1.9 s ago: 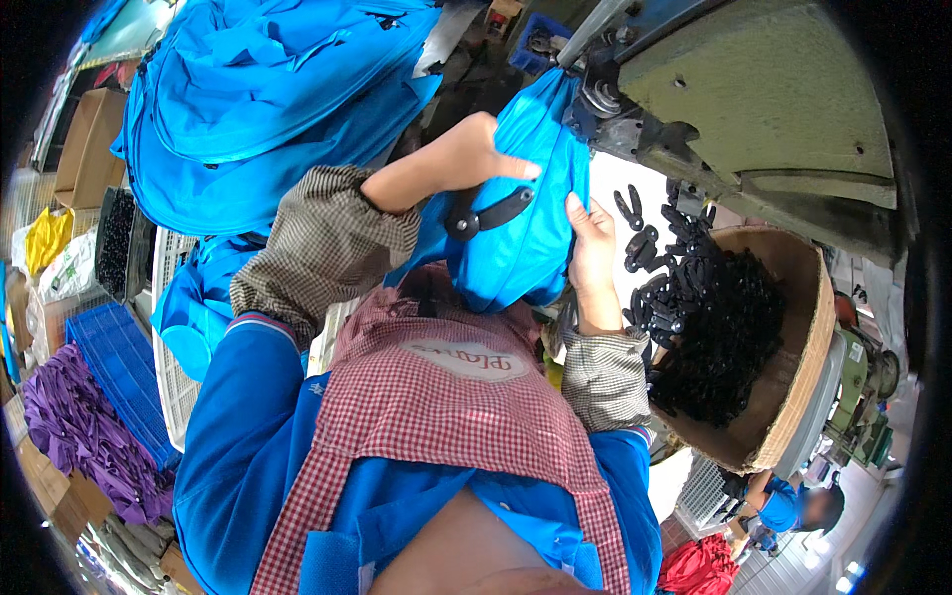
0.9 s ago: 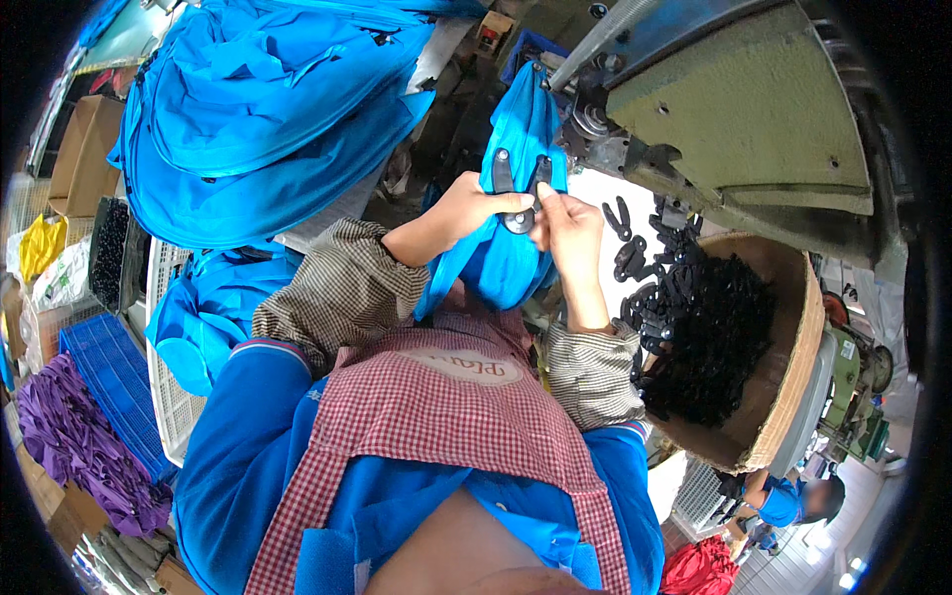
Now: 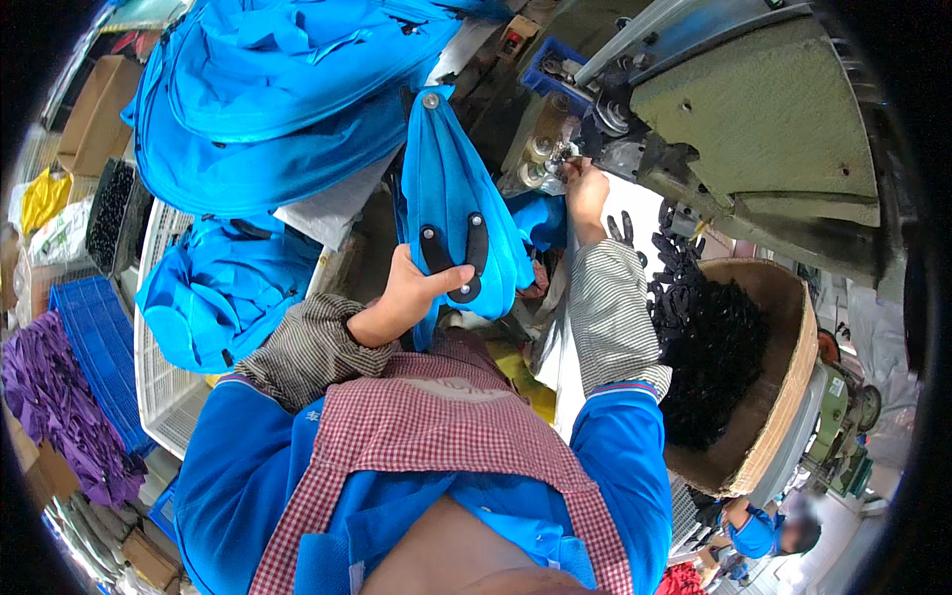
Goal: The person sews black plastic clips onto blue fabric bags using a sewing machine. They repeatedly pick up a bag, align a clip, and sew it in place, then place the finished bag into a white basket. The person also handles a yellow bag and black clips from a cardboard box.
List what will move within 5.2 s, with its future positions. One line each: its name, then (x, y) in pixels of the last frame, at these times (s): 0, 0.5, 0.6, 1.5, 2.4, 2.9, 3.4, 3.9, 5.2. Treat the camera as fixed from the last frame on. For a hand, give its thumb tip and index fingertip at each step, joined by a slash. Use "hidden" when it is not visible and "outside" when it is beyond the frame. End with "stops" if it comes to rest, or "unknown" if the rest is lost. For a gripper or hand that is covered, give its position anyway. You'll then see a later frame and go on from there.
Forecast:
blue fabric bag: (458, 208) (421, 267) (390, 299) (410, 341) (535, 284) (514, 236) (510, 219) (506, 211) (494, 227)
black hinged plastic clip: (458, 271) (416, 304) (301, 306) (332, 414) hidden hidden hidden hidden hidden
black hinged plastic clip: (622, 231) (622, 231) (622, 231) (622, 231) (622, 231) (622, 231) (622, 231) (615, 233) (560, 212)
left hand: (468, 274)/(470, 248) (403, 291)/(420, 266) (283, 300)/(316, 271) (329, 409)/(361, 386) (544, 282)/(542, 260) (542, 204)/(544, 192) (532, 179)/(535, 174) (522, 168)/(517, 168) (524, 172)/(528, 170)
right hand: (569, 164)/(573, 160) (561, 143)/(557, 143) (582, 188)/(568, 193) (489, 311)/(481, 319) (571, 256)/(567, 241) (569, 173)/(565, 161) (553, 154)/(549, 150) (616, 236)/(628, 228) (562, 164)/(561, 156)

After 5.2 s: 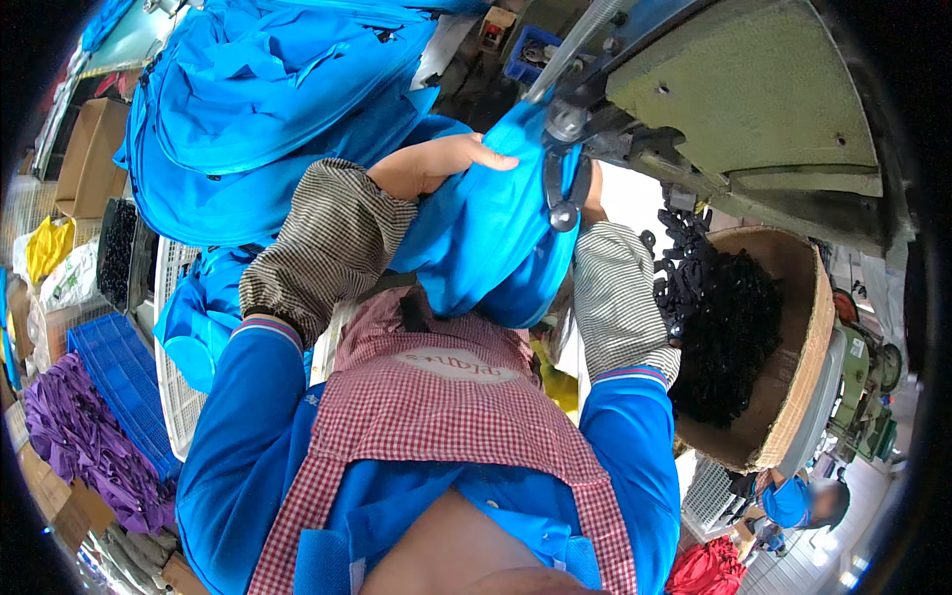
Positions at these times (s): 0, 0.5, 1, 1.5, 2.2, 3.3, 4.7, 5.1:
blue fabric bag: (498, 223) (487, 191) (486, 205) (509, 199) (512, 216) (514, 212) (246, 316) (246, 316)
blue fabric bag: (268, 112) (268, 112) (268, 112) (268, 112) (268, 112) (268, 112) (271, 108) (190, 134)
black hinged plastic clip: (564, 201) (493, 245) (488, 238) (509, 222) (520, 197) (531, 196) hidden hidden
left hand: (520, 168)/(526, 164) (485, 190)/(508, 172) (508, 181)/(517, 170) (543, 168)/(543, 158) (548, 147)/(548, 150) (521, 173)/(524, 162) (347, 92)/(336, 94) (60, 253)/(68, 256)
right hand: (560, 152)/(559, 144) (567, 148)/(562, 148) (568, 174)/(559, 173) (549, 210)/(542, 223) (546, 183)/(540, 178) (569, 170)/(568, 196) (588, 148)/(584, 149) (572, 127)/(568, 129)

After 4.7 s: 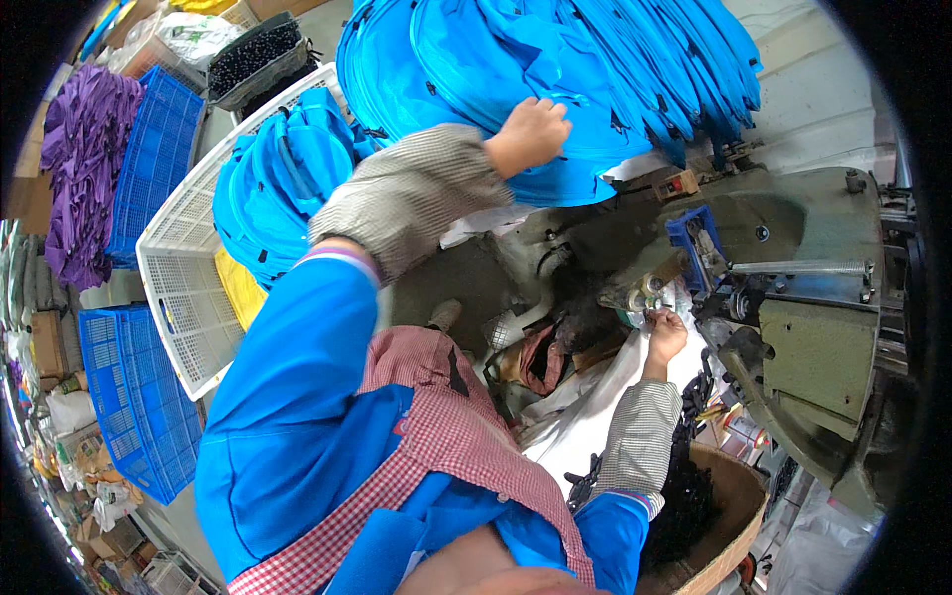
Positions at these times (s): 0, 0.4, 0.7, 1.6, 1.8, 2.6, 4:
blue fabric bag: (476, 82) (406, 46) (209, 185) (604, 375) (606, 372) (603, 334) (574, 332)
black hinged plastic clip: (643, 413) (643, 413) (643, 413) (643, 413) (643, 413) (632, 418) (616, 324)
left hand: (569, 136)/(562, 129) outside (34, 302)/(40, 303) (610, 364)/(600, 356) (620, 353)/(610, 352) (627, 309)/(624, 311) (640, 305)/(639, 314)
right hand: (661, 313)/(658, 312) (678, 292)/(674, 291) (669, 275)/(665, 271) (643, 348)/(654, 338) (647, 343)/(657, 334) (647, 395)/(650, 397) (641, 299)/(642, 294)

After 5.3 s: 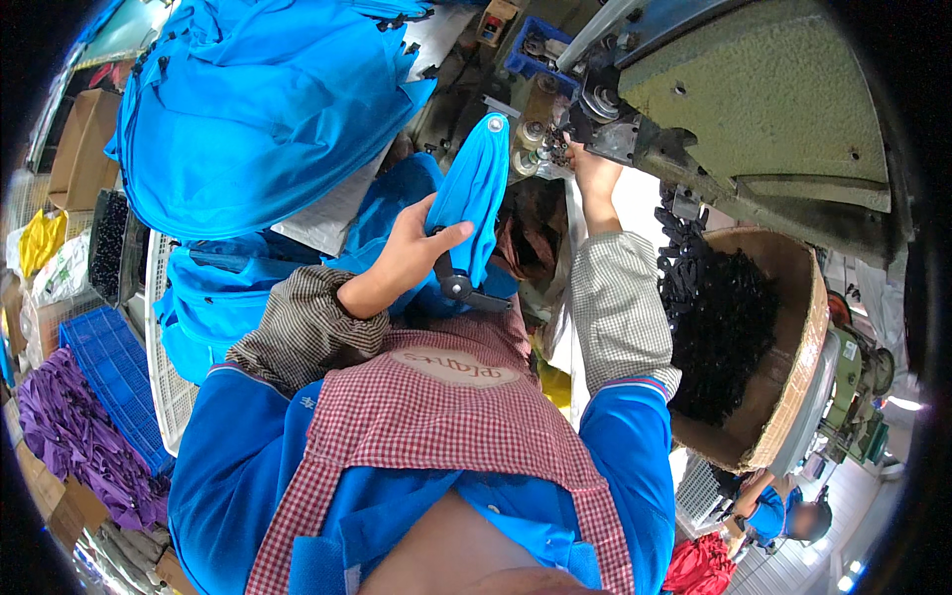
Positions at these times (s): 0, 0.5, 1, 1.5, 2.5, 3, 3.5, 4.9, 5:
blue fabric bag: (461, 216) (473, 203) (468, 208) (473, 206) (521, 201) (526, 193) (526, 180) (481, 211) (463, 226)
black hinged plastic clip: (460, 287) (470, 275) (463, 276) (465, 273) (479, 250) (515, 204) (519, 206) (487, 262) (470, 280)
left hand: (470, 229)/(471, 206) (479, 207)/(484, 185) (474, 213)/(480, 191) (477, 204)/(482, 188) (528, 188)/(522, 175) (552, 141)/(549, 142) (537, 136)/(541, 141) (489, 258)/(493, 218) (468, 271)/(475, 226)
right hand: (574, 139)/(578, 140) (567, 146)/(576, 139) (554, 143)/(552, 128) (564, 144)/(567, 142) (568, 200)/(552, 196) (583, 161)/(577, 159) (558, 189)/(549, 213) (561, 143)/(566, 145) (559, 143)/(561, 142)

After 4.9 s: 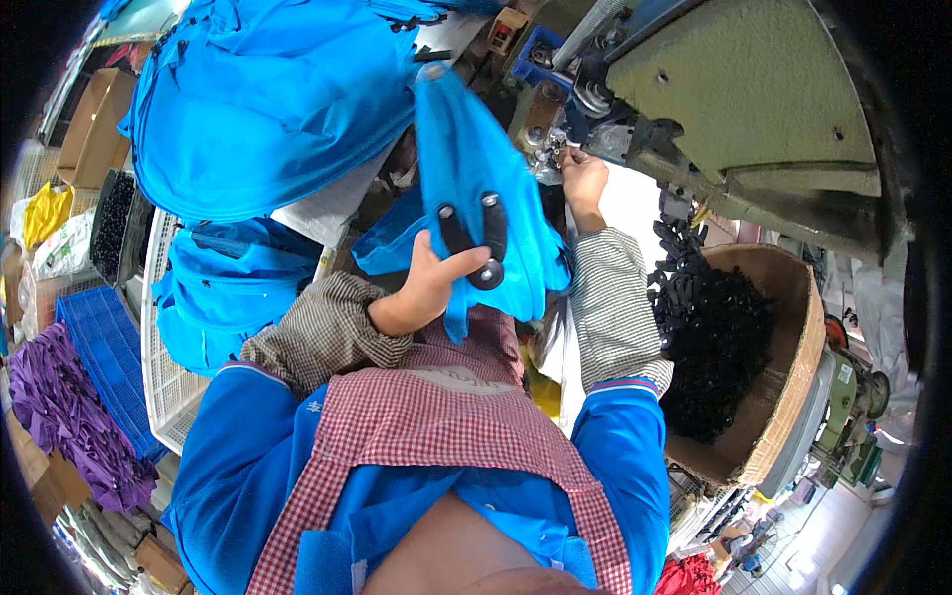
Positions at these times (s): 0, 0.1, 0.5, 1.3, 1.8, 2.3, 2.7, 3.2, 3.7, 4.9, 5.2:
blue fabric bag: (479, 208) (460, 222) (418, 265) (462, 317) (525, 275) (506, 227) (496, 221) (516, 211) (504, 216) (502, 215) (477, 188)
black hinged plastic clip: (480, 256) (463, 272) (426, 291) hidden hidden hidden hidden hidden hidden hidden hidden
black hinged plastic clip: (628, 282) (628, 282) (628, 282) (628, 282) (628, 282) (626, 280) (625, 279) (624, 277) (601, 212) (575, 190) (495, 218)
left hand: (484, 255)/(491, 217) (462, 267)/(472, 224) (423, 294)/(439, 268) (462, 308)/(461, 253) (538, 279)/(539, 235) (535, 199)/(538, 185) (536, 163)/(539, 169) (521, 174)/(512, 172) (530, 176)/(530, 178) (526, 173)/(525, 173) (474, 183)/(487, 179)
right hand: (564, 154)/(569, 156) (563, 154)/(565, 152) (554, 134)/(548, 134) (449, 338)/(445, 325) (549, 250)/(547, 236) (558, 173)/(556, 157) (551, 142)/(549, 132) (615, 279)/(630, 291) (604, 205)/(603, 195) (555, 159)/(560, 152) (562, 148)/(555, 150)

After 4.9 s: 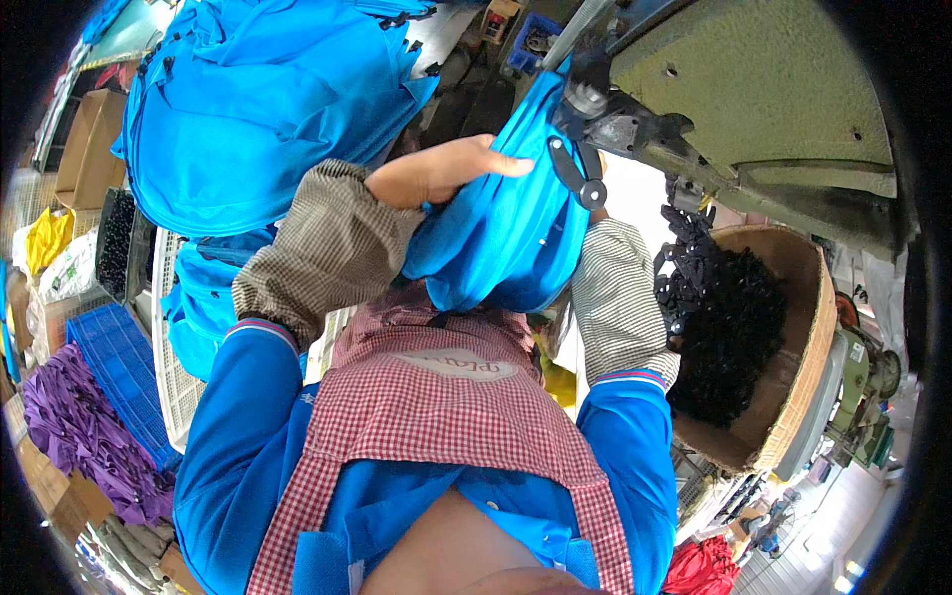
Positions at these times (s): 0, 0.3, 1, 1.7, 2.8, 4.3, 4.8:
blue fabric bag: (509, 208) (482, 184) (492, 194) (507, 198) (506, 195) (181, 415) (190, 347)
black hinged plastic clip: (582, 178) (502, 214) (517, 217) (521, 184) (533, 194) (253, 390) hidden
left hand: (532, 168)/(530, 166) (478, 180)/(491, 174) (491, 152)/(512, 145) (548, 131)/(548, 132) (541, 114)/(543, 129) (267, 372)/(232, 360) (328, 160)/(321, 161)
right hand: (560, 147)/(564, 140) (566, 137)/(560, 140) (544, 198)/(528, 199) (546, 156)/(537, 155) (565, 170)/(561, 187) (570, 130)/(571, 134) (577, 128)/(572, 127)

